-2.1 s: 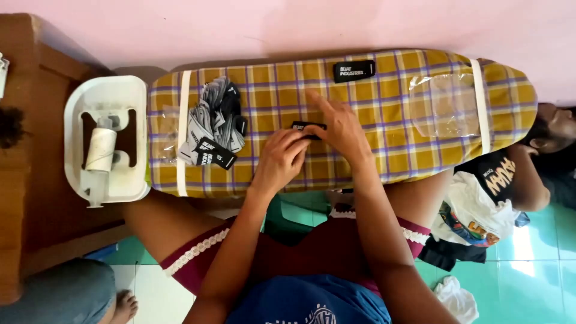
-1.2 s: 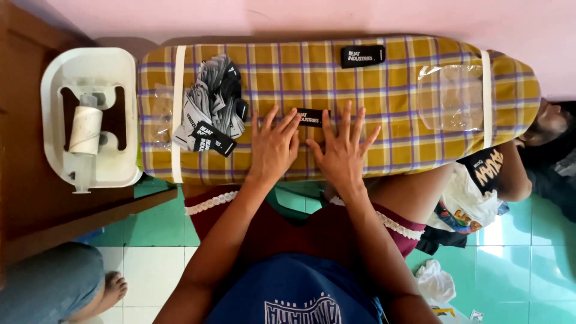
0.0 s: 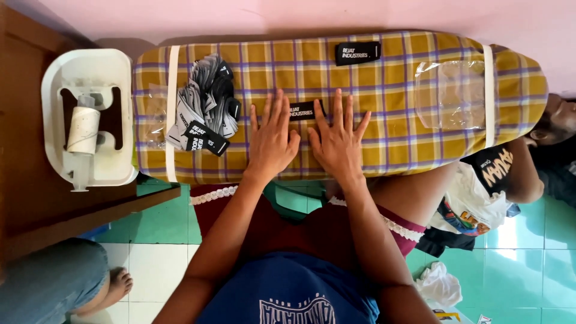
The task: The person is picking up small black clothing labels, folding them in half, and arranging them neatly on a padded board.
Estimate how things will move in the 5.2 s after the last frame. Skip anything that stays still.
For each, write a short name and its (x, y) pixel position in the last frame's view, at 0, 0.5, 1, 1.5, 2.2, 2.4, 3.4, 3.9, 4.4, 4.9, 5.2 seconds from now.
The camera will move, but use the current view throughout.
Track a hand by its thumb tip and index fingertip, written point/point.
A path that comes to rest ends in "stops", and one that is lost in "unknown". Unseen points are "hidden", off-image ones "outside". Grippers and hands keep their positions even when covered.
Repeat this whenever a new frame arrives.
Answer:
black clothing label with grey back: (305, 111) (306, 111) (300, 112) (302, 110) (307, 111) (307, 111) (306, 128) (299, 134) (296, 135) (294, 138) (296, 134)
left hand: (293, 132)/(289, 97) (316, 134)/(296, 104) (309, 134)/(285, 104) (303, 136)/(284, 102) (302, 139)/(299, 108) (305, 138)/(290, 105) (287, 132)/(292, 128) (288, 137)/(279, 145) (292, 137)/(289, 135) (290, 133)/(288, 130) (286, 130)/(286, 129)
right hand: (309, 127)/(315, 101) (311, 127)/(314, 101) (308, 128)/(316, 103) (303, 127)/(320, 100) (295, 133)/(307, 104) (303, 127)/(317, 102) (321, 121)/(323, 133) (312, 129)/(317, 140) (302, 141)/(308, 145) (301, 139)/(308, 143) (307, 133)/(313, 138)

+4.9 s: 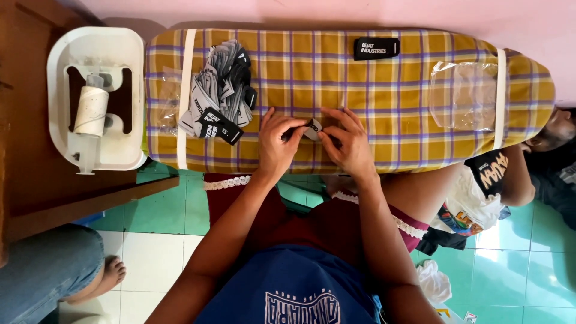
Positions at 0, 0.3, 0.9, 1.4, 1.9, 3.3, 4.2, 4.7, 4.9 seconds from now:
black clothing label with grey back: (311, 130) (313, 126) (321, 113) (321, 114) (321, 112) (321, 111) (320, 110) (320, 114) (319, 117)
left hand: (307, 125)/(306, 121) (303, 122)/(302, 120) (319, 130)/(317, 103) (322, 131)/(309, 99) (322, 131)/(318, 99) (314, 143)/(316, 108) (317, 140)/(312, 109) (315, 134)/(315, 116) (313, 132)/(313, 121)
right hand: (319, 131)/(324, 136) (323, 126)/(328, 131) (312, 132)/(321, 104) (314, 140)/(338, 109) (319, 130)/(340, 92) (315, 134)/(329, 97) (326, 130)/(336, 105) (335, 122)/(339, 111) (338, 120)/(337, 116)

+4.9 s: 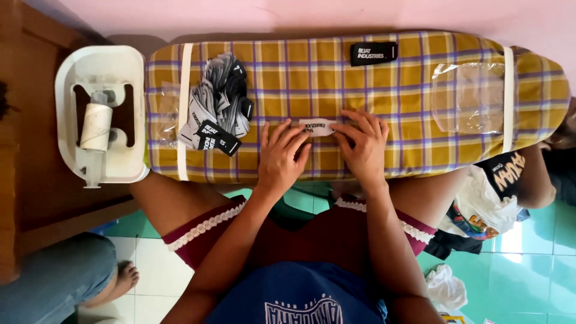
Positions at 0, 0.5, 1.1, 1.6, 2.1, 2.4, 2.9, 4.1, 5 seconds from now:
black clothing label with grey back: (318, 127) (308, 143) (305, 126) (318, 122) (321, 110) stops
left hand: (310, 144)/(310, 133) (296, 140)/(299, 131) (311, 148)/(307, 123) (324, 140)/(308, 110) (372, 84)/(367, 55) (371, 84)/(363, 57) (370, 84)/(363, 56) (360, 75)/(360, 62) (361, 70)/(357, 65)
right hand: (335, 131)/(334, 127) (331, 135)/(336, 141) (324, 142)/(328, 112) (367, 71)/(393, 39) (358, 79)/(371, 51) (365, 74)/(391, 49) (369, 70)/(398, 38) (397, 67)/(402, 58) (374, 69)/(388, 54)

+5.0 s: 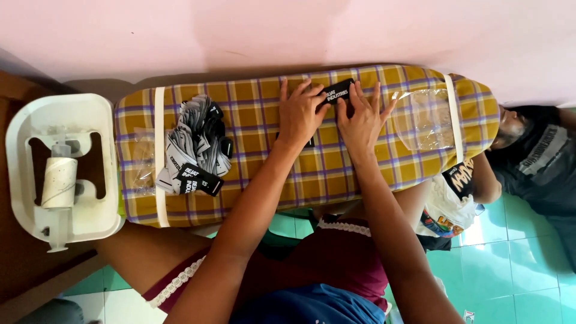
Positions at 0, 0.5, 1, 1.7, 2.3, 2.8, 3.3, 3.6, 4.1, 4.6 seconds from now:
black clothing label with grey back: (306, 141) (306, 141) (297, 144) (293, 139) (299, 134) stops
black clothing label with grey back: (202, 178) (202, 178) (202, 178) (202, 178) (202, 178) (193, 183) (300, 165) (292, 159) (318, 150) (316, 147)
black clothing label with white lettering: (188, 186) (188, 186) (188, 186) (188, 186) (188, 186) (187, 189) (289, 174) (284, 178) (199, 188) (186, 177)
left hand: (330, 101)/(325, 96) (301, 88)/(314, 89) (301, 169)/(291, 142) (298, 172)/(287, 144) (175, 188)/(163, 182) (187, 182)/(186, 184) (282, 168)/(281, 168) (280, 169)/(276, 160) (215, 194)/(216, 191) (223, 183)/(224, 187)
right hand: (341, 99)/(351, 85) (346, 98)/(360, 82) (361, 106)/(357, 96) (291, 177)/(295, 142) (290, 174)/(300, 135) (292, 173)/(309, 132) (295, 177)/(296, 152) (301, 165)/(299, 158) (332, 152)/(327, 144) (334, 151)/(325, 160)

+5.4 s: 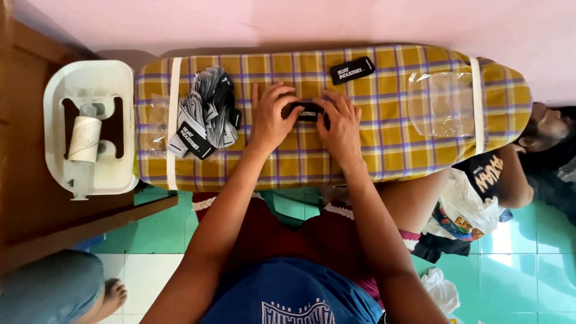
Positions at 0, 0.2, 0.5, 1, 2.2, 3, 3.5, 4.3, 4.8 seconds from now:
left hand: (301, 106)/(298, 101) (300, 109)/(300, 102) (300, 109)/(296, 110) (296, 115)/(290, 107) (291, 127)/(292, 130) (294, 128)/(293, 128) (292, 127)/(293, 128) (299, 138)/(298, 131) (306, 134)/(302, 126)
right hand: (322, 115)/(314, 104) (321, 116)/(310, 104) (309, 116)/(302, 106) (323, 119)/(321, 109) (330, 118)/(323, 124) (293, 145)/(313, 117) (310, 141)/(332, 110) (303, 144)/(302, 124) (307, 138)/(308, 138)

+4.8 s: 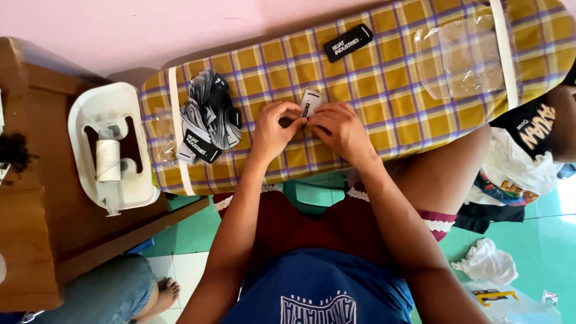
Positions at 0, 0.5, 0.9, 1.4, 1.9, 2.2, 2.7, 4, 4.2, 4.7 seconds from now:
left hand: (308, 120)/(303, 113) (294, 120)/(303, 103) (291, 125)/(307, 109) (304, 114)/(306, 98) (304, 118)/(307, 104) (304, 114)/(303, 113) (305, 122)/(312, 110) (300, 107)/(300, 111) (298, 108)/(300, 99) (296, 109)/(299, 101)
right hand: (310, 125)/(310, 124) (303, 126)/(305, 116) (311, 122)/(314, 122) (315, 114)/(315, 110) (310, 118)/(313, 114) (312, 115)/(314, 114) (334, 109)/(318, 110) (328, 103)/(326, 98) (327, 102)/(329, 93) (307, 120)/(312, 99)

